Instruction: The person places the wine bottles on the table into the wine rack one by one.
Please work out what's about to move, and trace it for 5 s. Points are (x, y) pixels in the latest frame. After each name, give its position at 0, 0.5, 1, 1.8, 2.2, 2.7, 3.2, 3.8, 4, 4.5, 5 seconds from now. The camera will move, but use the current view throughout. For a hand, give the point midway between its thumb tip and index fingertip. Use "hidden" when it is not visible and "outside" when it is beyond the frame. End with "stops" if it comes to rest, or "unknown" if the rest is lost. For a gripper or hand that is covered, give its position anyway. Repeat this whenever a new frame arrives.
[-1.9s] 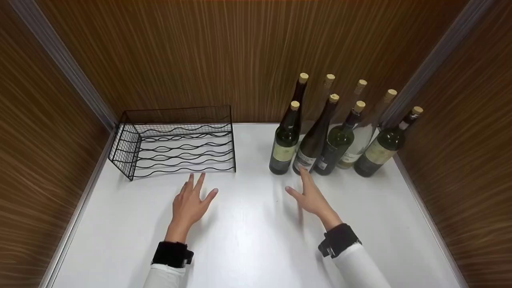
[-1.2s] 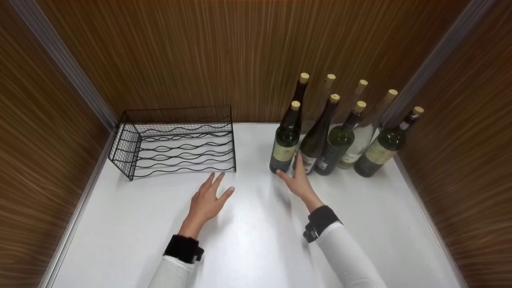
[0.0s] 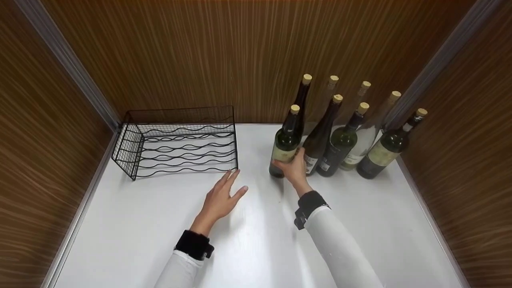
green wine bottle with cream and gray label: (286, 146) (278, 151) (261, 157) (254, 174) (253, 181) (250, 190) (244, 196) (231, 198) (223, 199) (202, 201) (181, 199)
left hand: (248, 176) (245, 175) (227, 159) (225, 163) (233, 179) (236, 196) (232, 201) (221, 206) (214, 207) (192, 208) (171, 209)
right hand: (289, 151) (283, 154) (275, 163) (272, 174) (271, 179) (266, 187) (263, 192) (259, 190) (262, 187) (260, 190) (257, 189)

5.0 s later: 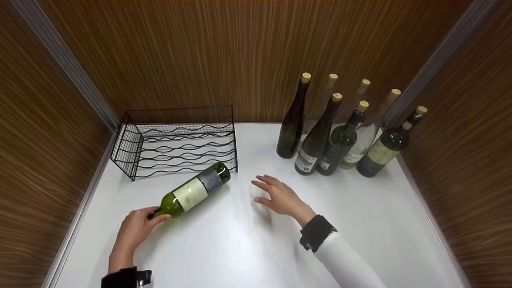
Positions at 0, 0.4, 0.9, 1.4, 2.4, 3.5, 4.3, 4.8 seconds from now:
green wine bottle with cream and gray label: (181, 199) (171, 198) (155, 197) (148, 191) (139, 179) (143, 165) stops
left hand: (171, 209) (161, 210) (145, 210) (141, 208) (136, 199) (145, 187) stops

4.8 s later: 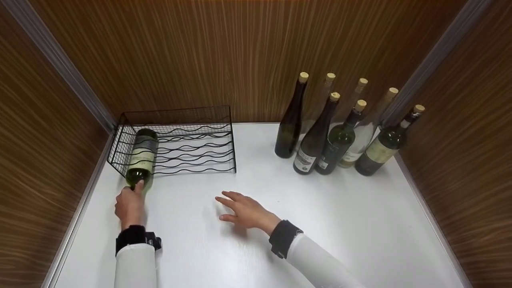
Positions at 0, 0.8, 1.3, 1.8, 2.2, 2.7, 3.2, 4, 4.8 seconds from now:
left hand: (144, 186) (143, 182) (144, 183) (145, 184) (159, 180) (189, 176) (206, 181) (226, 183) (251, 182)

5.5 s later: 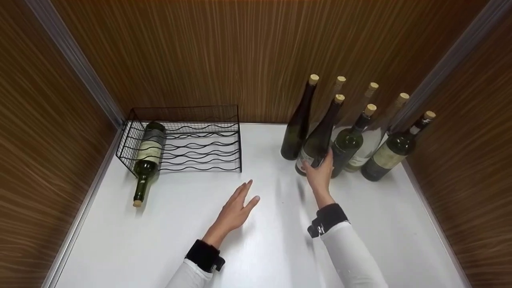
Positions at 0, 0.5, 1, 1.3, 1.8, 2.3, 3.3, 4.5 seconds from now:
tall tapered olive wine bottle with white label: (318, 140) (317, 139) (315, 142) (314, 145) (310, 150) (298, 158) (288, 170) (280, 183)
right hand: (321, 152) (320, 149) (318, 150) (316, 153) (312, 157) (301, 164) (300, 172) (294, 179)

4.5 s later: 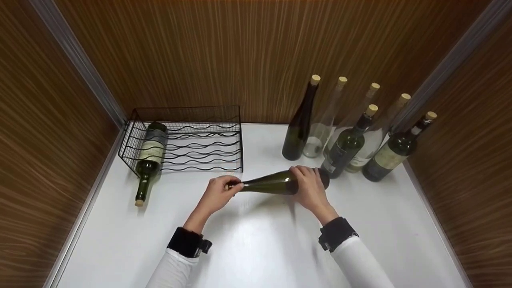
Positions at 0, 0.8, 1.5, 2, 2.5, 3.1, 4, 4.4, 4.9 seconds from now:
tall tapered olive wine bottle with white label: (282, 183) (276, 190) (266, 191) (255, 193) (238, 192) (214, 195) (190, 188) (180, 184) (171, 177)
left hand: (248, 182) (255, 201) (247, 201) (237, 203) (217, 202) (193, 206) (170, 204) (162, 203) (157, 199)
right hand: (296, 179) (289, 183) (279, 187) (272, 188) (275, 186) (270, 187) (256, 193) stops

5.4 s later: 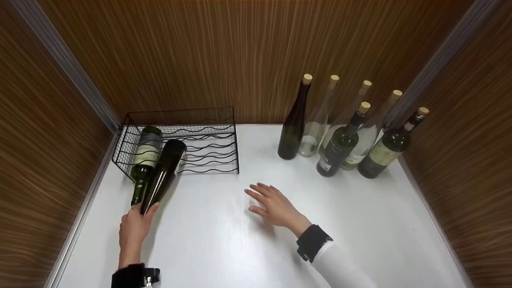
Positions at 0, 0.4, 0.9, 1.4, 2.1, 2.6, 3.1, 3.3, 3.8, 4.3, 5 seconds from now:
tall tapered olive wine bottle with white label: (163, 174) (164, 167) (169, 163) stops
left hand: (154, 201) (163, 195) (172, 190) (175, 188) (175, 181) (173, 180) (172, 183) (171, 182) (170, 183) (170, 180) (170, 178)

